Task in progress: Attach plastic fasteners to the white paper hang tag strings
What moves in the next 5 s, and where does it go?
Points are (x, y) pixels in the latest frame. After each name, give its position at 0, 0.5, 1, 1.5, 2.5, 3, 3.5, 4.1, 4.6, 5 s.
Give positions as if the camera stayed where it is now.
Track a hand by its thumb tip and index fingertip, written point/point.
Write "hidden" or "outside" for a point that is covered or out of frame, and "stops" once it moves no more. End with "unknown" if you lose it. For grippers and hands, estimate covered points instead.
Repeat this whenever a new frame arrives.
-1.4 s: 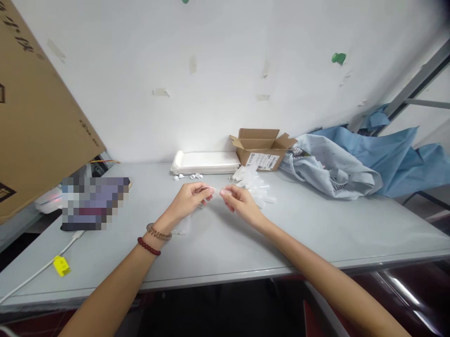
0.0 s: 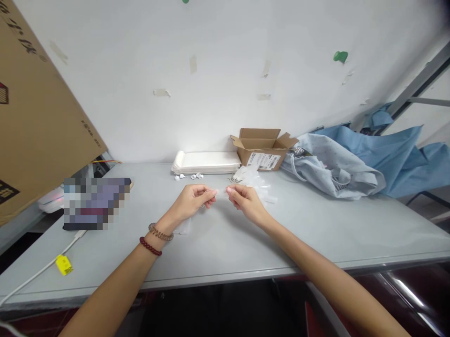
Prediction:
translucent white hang tag with string: (224, 192) (225, 192) (224, 193) (227, 194) (250, 172) (253, 175) hidden hidden hidden hidden
translucent white hang tag with string: hidden hidden hidden hidden (201, 196) (201, 196) (201, 196) (202, 198) (215, 190) (213, 194)
small white plastic fastener: (216, 192) (217, 192) (217, 193) (218, 194) (242, 170) hidden hidden hidden hidden hidden
small white plastic fastener: (176, 178) (176, 178) (176, 178) (176, 178) hidden hidden hidden (194, 184) (201, 186) (201, 183)
left hand: (219, 192)/(216, 201) (219, 192)/(218, 198) (221, 194)/(217, 206) (221, 198)/(222, 200) (176, 182)/(184, 177) (180, 185)/(186, 181) (186, 180)/(189, 174) (197, 185)/(199, 183) (204, 187)/(203, 183) (204, 184)/(203, 179)
right hand: (228, 189)/(230, 200) (229, 186)/(237, 201) (228, 186)/(238, 201) (229, 186)/(240, 201) (253, 172)/(248, 167) (254, 176)/(247, 171) (234, 184)/(229, 181) (203, 200)/(201, 200) (213, 194)/(210, 191) (213, 198)/(208, 197)

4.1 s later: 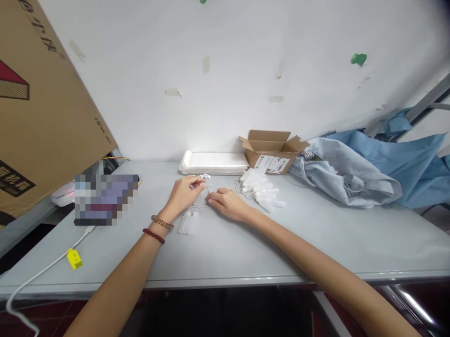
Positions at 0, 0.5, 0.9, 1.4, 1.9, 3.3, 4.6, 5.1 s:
translucent white hang tag with string: (208, 198) (221, 191) (220, 195) (216, 192) (220, 191) (224, 190) (224, 189) (220, 187)
small white plastic fastener: (202, 184) (209, 187) (211, 183) (211, 186) (212, 186) (216, 189) (219, 188) (216, 186)
left hand: (205, 185)/(206, 183) (212, 188)/(211, 183) (212, 185)/(211, 180) (213, 186)/(214, 181) (213, 186)/(213, 180) (216, 189)/(216, 186) (219, 187)/(219, 196) (216, 182)/(216, 194)
right hand: (210, 201)/(207, 201) (221, 195)/(217, 192) (221, 199)/(215, 198) (223, 202)/(217, 204) (226, 192)/(224, 195) (227, 192)/(225, 190) (225, 184)/(227, 187) (226, 186)/(221, 185)

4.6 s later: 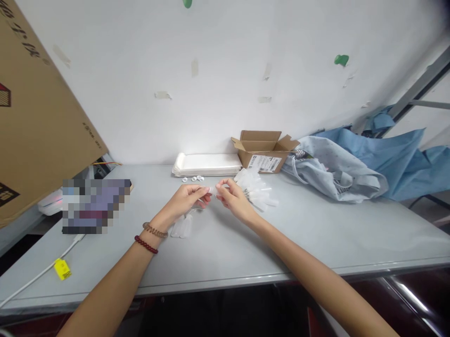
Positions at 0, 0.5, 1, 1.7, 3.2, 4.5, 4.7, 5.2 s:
translucent white hang tag with string: (217, 190) (214, 189) (216, 188) (215, 188) (251, 173) hidden hidden hidden
small white plastic fastener: (185, 180) (185, 180) (185, 180) (185, 180) (184, 180) (195, 193) stops
left hand: (211, 189)/(212, 197) (207, 184)/(208, 196) (210, 189)/(211, 188) (208, 184)/(209, 199) (182, 185)/(189, 182) (199, 195)/(199, 192) (200, 197)/(201, 195) (203, 197)/(203, 194)
right hand: (217, 185)/(220, 189) (218, 187)/(214, 187) (221, 183)/(219, 192) (218, 185)/(216, 187) (256, 172)/(253, 173) (210, 200)/(207, 190) stops

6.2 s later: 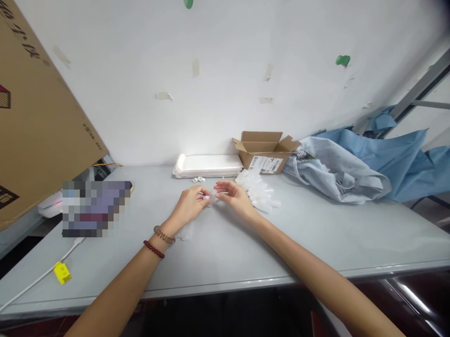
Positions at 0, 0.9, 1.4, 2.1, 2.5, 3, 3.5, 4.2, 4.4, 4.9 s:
translucent white hang tag with string: (214, 197) (208, 198) (207, 197) (212, 200) (216, 199) (220, 198) (221, 198) (222, 196) (222, 197) (222, 192)
left hand: (213, 200)/(210, 197) (210, 190)/(209, 187) (210, 188)/(210, 186) (211, 189)/(213, 192) (208, 185)/(208, 188) (209, 187)/(208, 193) (213, 191)/(212, 194) (213, 191)/(213, 194) (215, 195)/(215, 199) (212, 190)/(213, 192)
right hand: (217, 195)/(217, 185) (214, 199)/(214, 189) (217, 195)/(216, 188) (216, 196)/(214, 190) (217, 204)/(210, 193) (217, 201)/(213, 190) (218, 201)/(214, 181) (218, 198)/(221, 181) (220, 197)/(222, 181) (219, 196)/(222, 186)

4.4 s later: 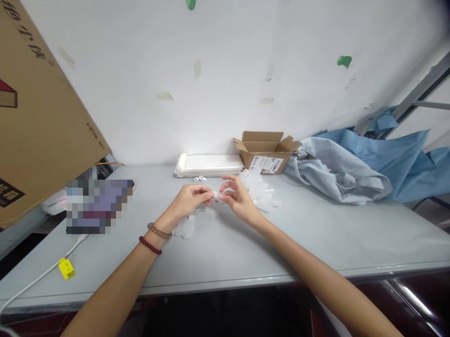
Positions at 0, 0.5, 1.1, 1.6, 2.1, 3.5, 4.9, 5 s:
translucent white hang tag with string: (223, 196) (223, 191) (223, 191) (224, 190) (222, 191) (250, 166) hidden hidden
small white plastic fastener: (214, 195) (213, 190) (214, 190) (214, 189) (213, 190) (243, 164) hidden hidden
left hand: (216, 194)/(216, 198) (213, 189)/(214, 191) (214, 188)/(215, 200) (217, 193)/(220, 194) (214, 188)/(214, 202) (191, 181)/(198, 179) (190, 182)/(195, 183) (193, 182)/(199, 180)
right hand: (220, 196)/(223, 180) (220, 195)/(223, 185) (222, 194)/(218, 188) (223, 190)/(222, 193) (222, 191)/(221, 195) (253, 168)/(250, 161) (198, 224)/(193, 209) (195, 230)/(189, 213)

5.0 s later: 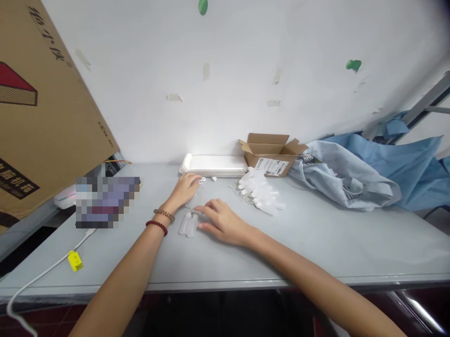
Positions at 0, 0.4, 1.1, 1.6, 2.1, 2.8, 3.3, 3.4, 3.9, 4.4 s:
translucent white hang tag with string: (192, 226) (195, 225) (214, 205) (215, 199) (218, 196) (222, 198) (224, 197) (224, 198) (224, 194) (226, 193)
small white plastic fastener: (199, 181) (198, 181) (205, 185) (214, 192) (214, 192) (213, 192) (215, 193) (215, 194) (213, 190) (214, 189)
left hand: (197, 182)/(203, 180) (197, 182)/(203, 185) (208, 186)/(205, 182) (212, 196)/(216, 191) (213, 196)/(215, 193) (215, 195)/(215, 193) (218, 195)/(216, 196) (218, 197)/(217, 195) (214, 186)/(214, 194) (217, 192)/(218, 195)
right hand: (199, 229)/(194, 212) (195, 241)/(191, 229) (215, 209)/(209, 206) (220, 213)/(211, 212) (223, 197)/(218, 199) (224, 194)/(225, 195) (225, 192)/(228, 195) (225, 193)/(228, 195) (223, 197)/(222, 190) (224, 194)/(224, 192)

